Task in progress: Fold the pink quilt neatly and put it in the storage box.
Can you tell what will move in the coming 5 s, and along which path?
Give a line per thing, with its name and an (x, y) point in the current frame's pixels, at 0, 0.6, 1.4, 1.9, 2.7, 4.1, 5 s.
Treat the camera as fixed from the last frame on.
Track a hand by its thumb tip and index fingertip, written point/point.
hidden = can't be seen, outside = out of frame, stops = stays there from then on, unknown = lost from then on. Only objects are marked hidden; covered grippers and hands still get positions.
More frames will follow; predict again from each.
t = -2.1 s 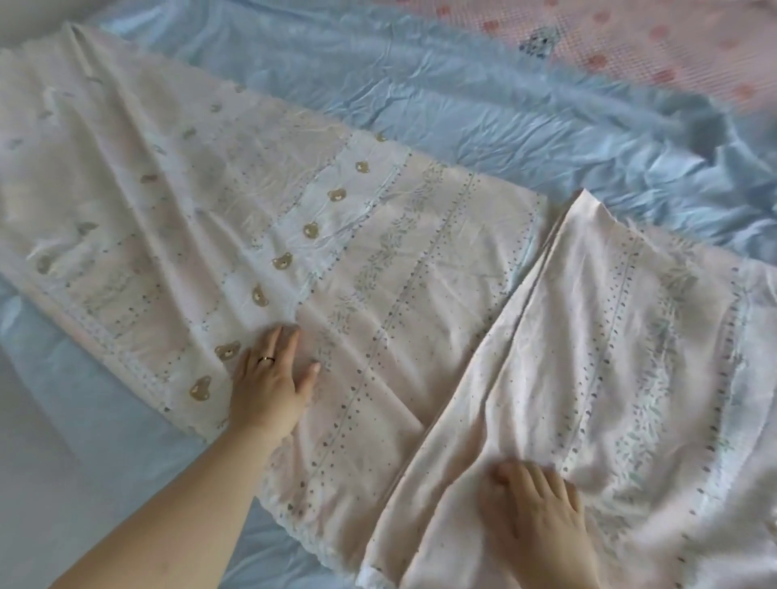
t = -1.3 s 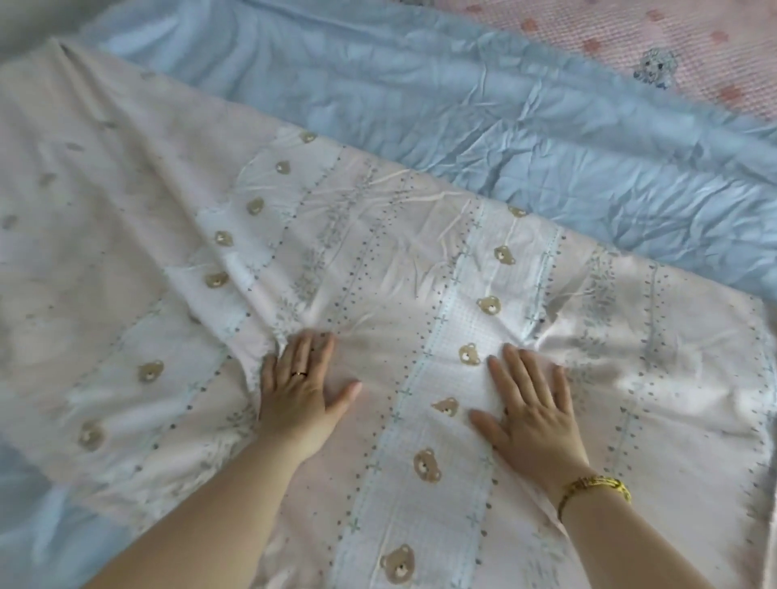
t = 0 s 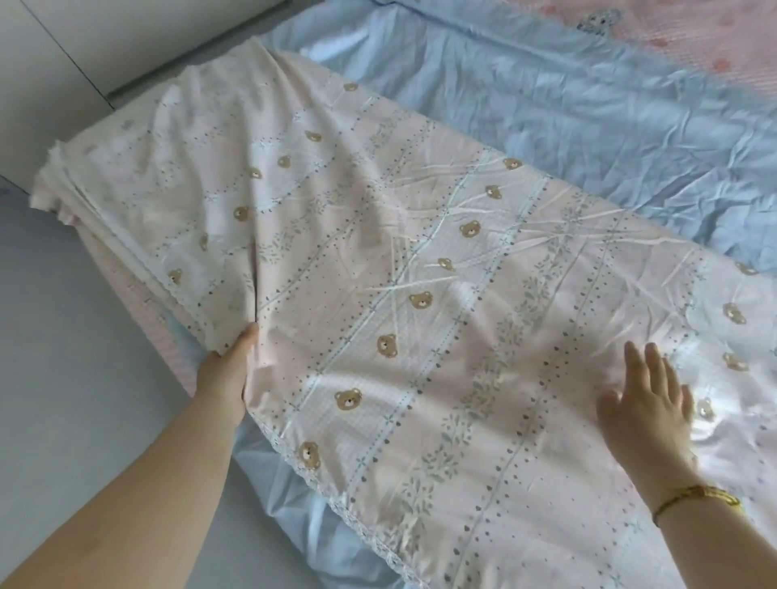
pink quilt with bear print: (437, 328) (368, 262) (211, 157) (191, 149) (189, 152) (281, 159) (456, 260)
left hand: (258, 320)/(240, 343) (169, 277)/(191, 283) (57, 167)/(64, 184) (52, 145)/(68, 151) (22, 141)/outside (211, 133)/(209, 124) (405, 235)/(402, 235)
right hand: (602, 382)/(624, 332) (431, 329)/(461, 300) (214, 148)/(232, 118) (212, 146)/(234, 125) (194, 137)/(215, 117) (410, 100)/(425, 106) (544, 262)/(579, 250)

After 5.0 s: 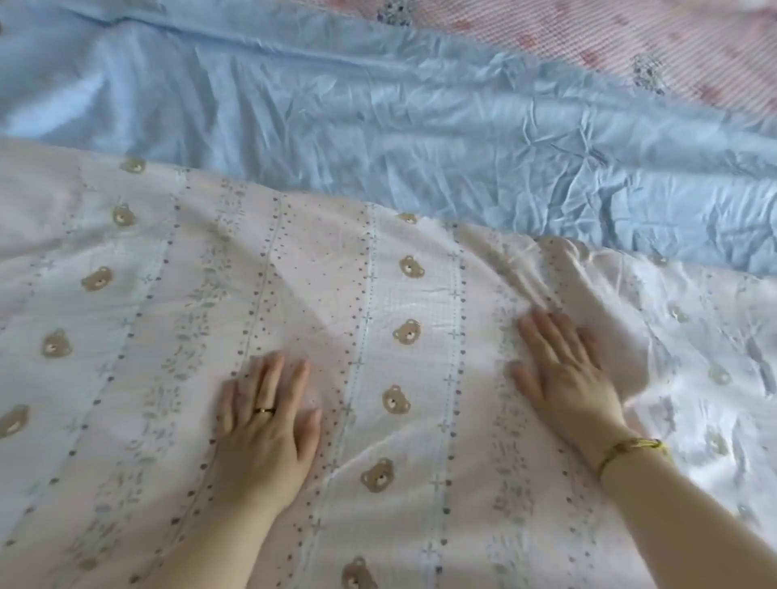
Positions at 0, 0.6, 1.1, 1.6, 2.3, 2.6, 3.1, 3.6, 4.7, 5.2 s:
pink quilt with bear print: (395, 389) (570, 468) outside outside outside outside outside outside outside outside
left hand: (311, 391)/(299, 372) (440, 446)/(418, 410) outside/(742, 554) outside outside outside outside outside outside/(702, 561) outside/(697, 588)
right hand: (506, 354)/(519, 306) outside/(607, 558) outside outside outside outside outside outside outside outside

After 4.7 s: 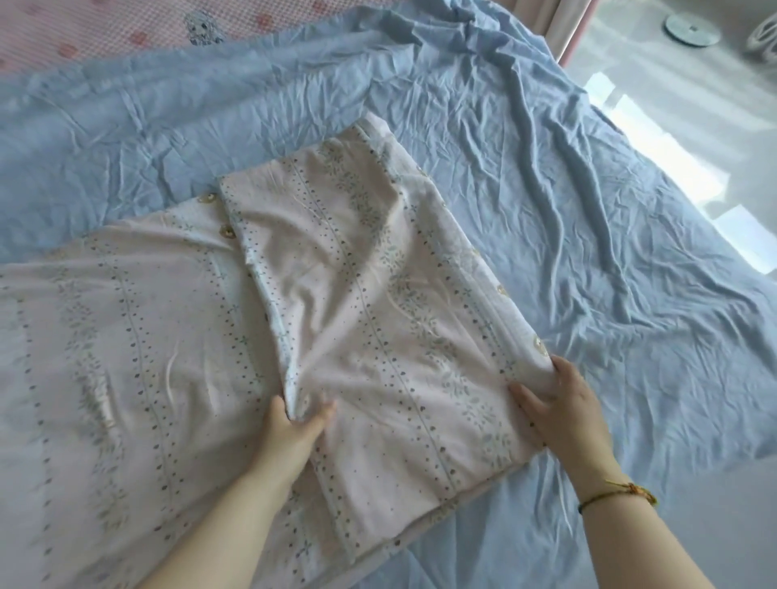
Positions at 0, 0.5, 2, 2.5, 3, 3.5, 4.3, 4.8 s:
pink quilt with bear print: (316, 352) (296, 359) (233, 393) (102, 431) (41, 438) (6, 495) outside outside
left hand: (338, 400)/(297, 392) (331, 408)/(303, 411) (289, 228)/(306, 174) (31, 421)/outside outside (14, 528)/(0, 517) outside outside
right hand: (509, 383)/(538, 356) (469, 363)/(491, 323) (286, 462)/(241, 410) outside/(133, 560) outside (181, 512)/(193, 449) (282, 501)/(287, 470) (79, 456)/(115, 389)

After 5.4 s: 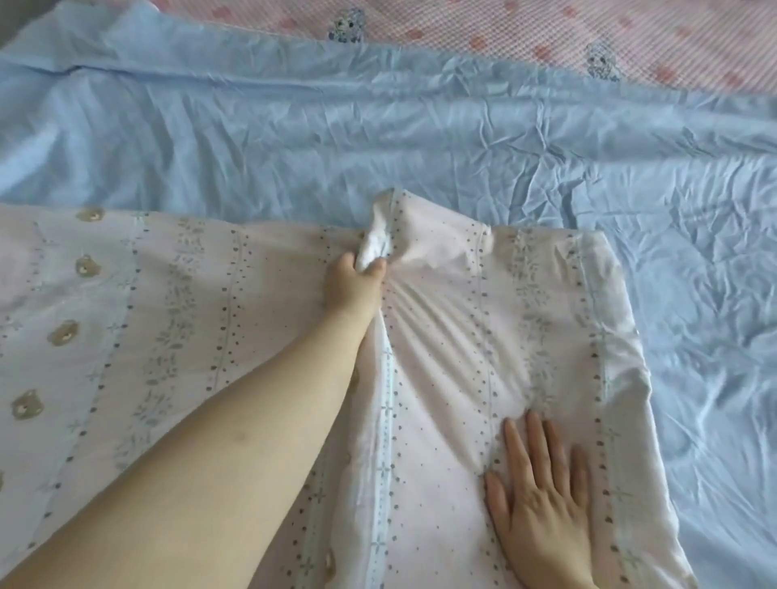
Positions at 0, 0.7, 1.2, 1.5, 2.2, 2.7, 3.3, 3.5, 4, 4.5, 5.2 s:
pink quilt with bear print: (401, 395) (392, 441) (436, 516) (417, 554) outside outside outside outside outside (4, 479) outside
left hand: (380, 261)/(367, 270) (396, 511)/(343, 438) outside/(634, 496) (641, 526)/(627, 412) outside outside/(1, 389) outside outside outside outside outside/(20, 479)
right hand: (495, 450)/(511, 395) (501, 457)/(510, 422) outside outside outside outside outside outside outside (240, 432)/(259, 438) (233, 434)/(253, 446)

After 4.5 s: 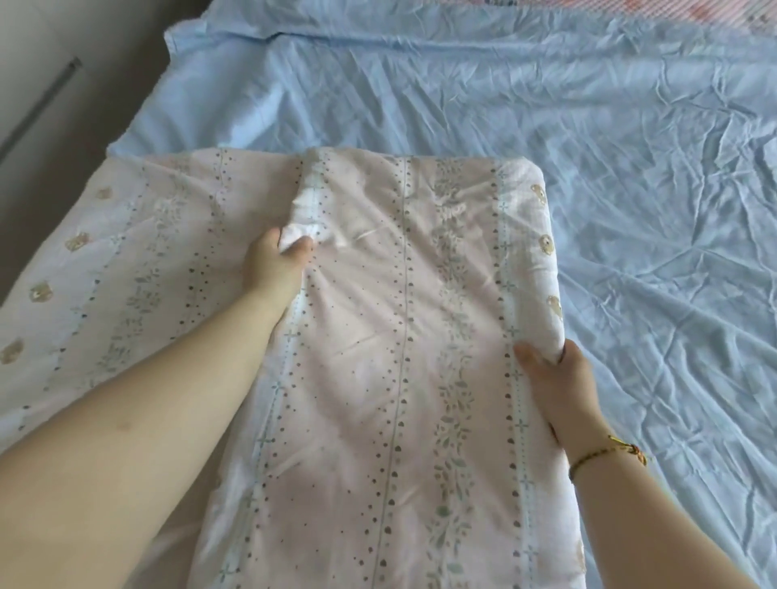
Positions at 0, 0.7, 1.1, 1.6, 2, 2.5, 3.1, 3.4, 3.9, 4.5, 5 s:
pink quilt with bear print: (340, 364) (320, 344) (348, 358) (497, 380) (494, 383) (499, 360) (579, 328) (582, 436) (245, 340) (190, 314) (245, 294)
left hand: (305, 235)/(302, 242) (338, 394)/(338, 369) (387, 377)/(356, 322) (585, 419)/(555, 357) (589, 438)/(543, 369) (560, 417)/(539, 363) (712, 343)/(701, 271) (667, 274)/(695, 226) (198, 187)/(199, 89) (167, 183)/(154, 178) (321, 180)/(328, 152)
right hand: (520, 340)/(533, 346) (512, 342)/(521, 355) (538, 410)/(526, 397) outside/(763, 455) (732, 382)/(696, 400) (709, 325)/(713, 331) (749, 553)/(749, 443) (733, 553)/(737, 418) (62, 527)/(87, 402) (317, 333)/(326, 325) (341, 284)/(380, 265)

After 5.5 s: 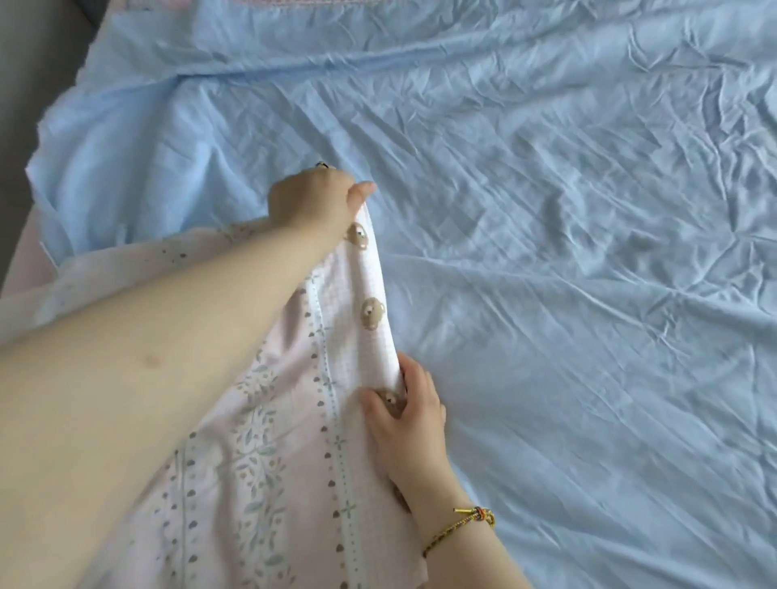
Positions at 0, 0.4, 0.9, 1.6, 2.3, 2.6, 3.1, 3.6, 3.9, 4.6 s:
pink quilt with bear print: (273, 407) (217, 430) (134, 478) outside (170, 537) (138, 556) (114, 580) (77, 541) outside outside
left hand: (365, 177)/(338, 192) (197, 268)/(173, 242) (120, 339)/(73, 257) outside outside outside outside outside outside unknown
right hand: (359, 393)/(363, 353) (365, 385)/(371, 374) (290, 411)/(255, 422) (293, 396)/(274, 407) (473, 574)/(490, 554) outside outside outside/(56, 581) outside/(78, 567) outside

